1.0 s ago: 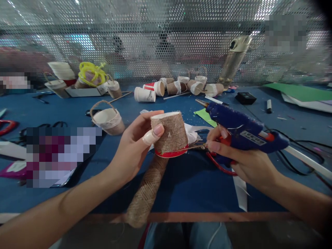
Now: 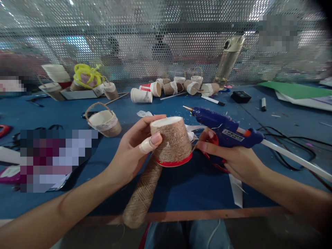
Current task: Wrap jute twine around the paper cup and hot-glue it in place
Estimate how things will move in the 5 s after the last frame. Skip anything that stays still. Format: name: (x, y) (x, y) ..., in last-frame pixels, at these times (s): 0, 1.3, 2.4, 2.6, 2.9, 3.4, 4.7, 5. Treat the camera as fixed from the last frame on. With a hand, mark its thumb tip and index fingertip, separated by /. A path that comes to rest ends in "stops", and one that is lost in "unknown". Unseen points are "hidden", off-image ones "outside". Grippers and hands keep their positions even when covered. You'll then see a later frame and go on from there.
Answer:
twine-wrapped paper cup with red rim: (172, 142) (173, 142) (175, 149) (175, 146) (171, 141) (164, 134) (151, 126) (151, 128)
blue hot glue gun: (224, 129) (225, 131) (224, 140) (219, 134) (218, 132) (222, 133) (235, 156) (232, 161)
left hand: (162, 135)/(164, 120) (159, 135)/(164, 119) (166, 141)/(171, 121) (164, 142)/(168, 119) (160, 137)/(167, 127) (162, 130)/(161, 120) (142, 120)/(146, 100) (145, 123)/(150, 102)
right hand: (197, 143)/(201, 148) (196, 143)/(201, 148) (193, 148)/(203, 146) (195, 142)/(200, 146) (196, 141)/(196, 141) (197, 145)/(195, 140) (202, 157)/(220, 163) (205, 161)/(222, 165)

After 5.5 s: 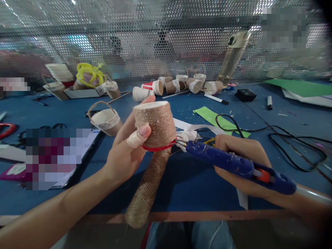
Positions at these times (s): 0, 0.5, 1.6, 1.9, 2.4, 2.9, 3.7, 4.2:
twine-wrapped paper cup with red rim: (155, 126) (158, 129) (158, 128) (156, 128) (161, 127) (176, 134) (177, 136) (175, 132)
blue hot glue gun: (234, 165) (234, 174) (232, 168) (231, 165) (240, 156) (227, 165) (228, 170) (239, 167)
left hand: (149, 123)/(155, 100) (153, 125)/(156, 99) (146, 116)/(152, 117) (142, 115)/(154, 113) (149, 116)/(156, 117) (171, 131)/(170, 117) (172, 132)/(171, 117) (170, 129)/(166, 115)
right hand: (212, 163)/(231, 166) (215, 171)/(227, 169) (213, 167)/(228, 167) (212, 162)/(227, 166) (210, 155)/(222, 158) (199, 160)/(212, 157) (211, 154)/(215, 163) (211, 154)/(219, 160)

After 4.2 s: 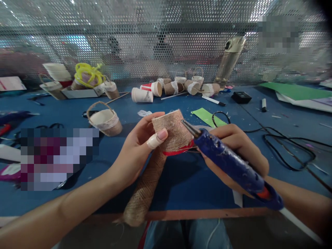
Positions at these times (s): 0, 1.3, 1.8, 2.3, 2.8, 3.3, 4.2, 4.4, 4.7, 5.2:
twine-wrapped paper cup with red rim: (173, 133) (161, 121) (163, 128) (164, 131) (163, 131) (167, 134) (173, 138) (173, 139) (175, 141) (178, 144)
blue hot glue gun: (233, 166) (244, 134) (244, 129) (241, 123) (244, 120) (240, 119) (230, 125) stops
left hand: (168, 130)/(165, 116) (155, 118)/(153, 108) (161, 122)/(155, 113) (165, 127)/(157, 116) (165, 128)/(155, 118) (165, 132)/(159, 122) (169, 139)/(165, 121) (168, 142)/(166, 120) (170, 145)/(167, 120) (165, 154)/(170, 127)
right hand: (207, 153)/(215, 159) (205, 140)/(211, 135) (206, 140)/(214, 139) (208, 136)/(217, 137) (209, 135)/(223, 134) (209, 136)/(221, 133) (205, 138)/(214, 139) (204, 137)/(212, 139) (204, 139)/(211, 141) (202, 140)/(207, 142)

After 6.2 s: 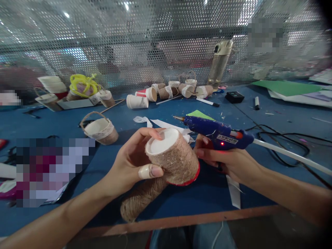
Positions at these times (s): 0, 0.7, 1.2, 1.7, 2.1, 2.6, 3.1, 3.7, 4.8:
twine-wrapped paper cup with red rim: (174, 157) (171, 149) (169, 151) (170, 151) (167, 147) (167, 147) (170, 151) (170, 146) (185, 137)
blue hot glue gun: (218, 134) (215, 132) (214, 136) (213, 137) (219, 132) (229, 131) (219, 132) (213, 132) (227, 126)
jute twine spool: (146, 194) (146, 194) (146, 194) (146, 194) (146, 194) (146, 194) (146, 194) (146, 194) (146, 173)
left hand: (160, 177)/(160, 141) (162, 159)/(168, 131) (160, 150)/(166, 132) (159, 152)/(165, 133) (157, 148)/(162, 131) (157, 147)/(162, 131) (158, 153)/(165, 133) (164, 156)/(164, 129) (159, 149)/(168, 136)
right hand: (192, 154)/(199, 156) (191, 149)/(194, 152) (191, 151)/(199, 154) (189, 154)/(201, 152) (194, 151)/(199, 152) (198, 151)/(203, 154) (193, 151)/(197, 154) (192, 150)/(189, 140) (201, 150)/(198, 137)

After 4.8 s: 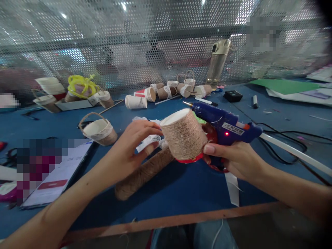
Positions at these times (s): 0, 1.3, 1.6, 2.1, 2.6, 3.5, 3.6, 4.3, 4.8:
twine-wrapped paper cup with red rim: (184, 136) (184, 137) (184, 137) (185, 140) (180, 138) (181, 138) (173, 147) (157, 137) (149, 140)
blue hot glue gun: (225, 125) (224, 126) (224, 126) (227, 128) (223, 131) (224, 138) (217, 146) (234, 149) (227, 173)
jute twine spool: (145, 173) (155, 137) (138, 132) (124, 125) stops
left hand: (158, 149)/(167, 136) (159, 150)/(161, 154) (151, 139)/(155, 135) (149, 146)/(154, 145) (144, 135)/(166, 135) (161, 149)/(162, 131) (172, 162)/(169, 136) (150, 142)/(155, 125) (137, 135)/(151, 124)
right hand: (199, 149)/(197, 137) (199, 146)/(192, 137) (199, 148)/(193, 135) (201, 150)/(201, 146) (193, 154)/(198, 150) (189, 156)/(197, 127) (187, 169)/(195, 146) (199, 154)/(210, 153) (208, 171)/(222, 172)

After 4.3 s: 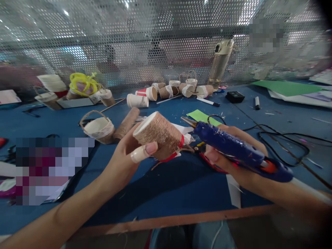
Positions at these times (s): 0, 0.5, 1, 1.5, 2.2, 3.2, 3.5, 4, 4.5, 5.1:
twine-wrapped paper cup with red rim: (159, 136) (151, 139) (152, 140) (152, 139) (149, 137) (149, 137) (149, 138) (151, 137) (163, 141) (163, 143)
blue hot glue gun: (237, 150) (229, 174) (220, 178) (221, 178) (221, 173) (219, 169) (220, 171) (228, 151) stops
left hand: (152, 141)/(157, 124) (140, 134)/(153, 123) (144, 136)/(154, 125) (144, 136)/(153, 125) (138, 131)/(140, 111) (142, 131)/(144, 113) (141, 131)/(143, 111) (142, 131)/(146, 115) (162, 140)/(162, 126) (166, 141)/(162, 130)
right hand: (201, 155)/(213, 153) (210, 172)/(224, 173) (207, 157)/(219, 172) (209, 160)/(219, 170) (206, 167)/(218, 168) (208, 166)/(219, 167) (206, 167)/(219, 169) (204, 154)/(214, 158) unknown

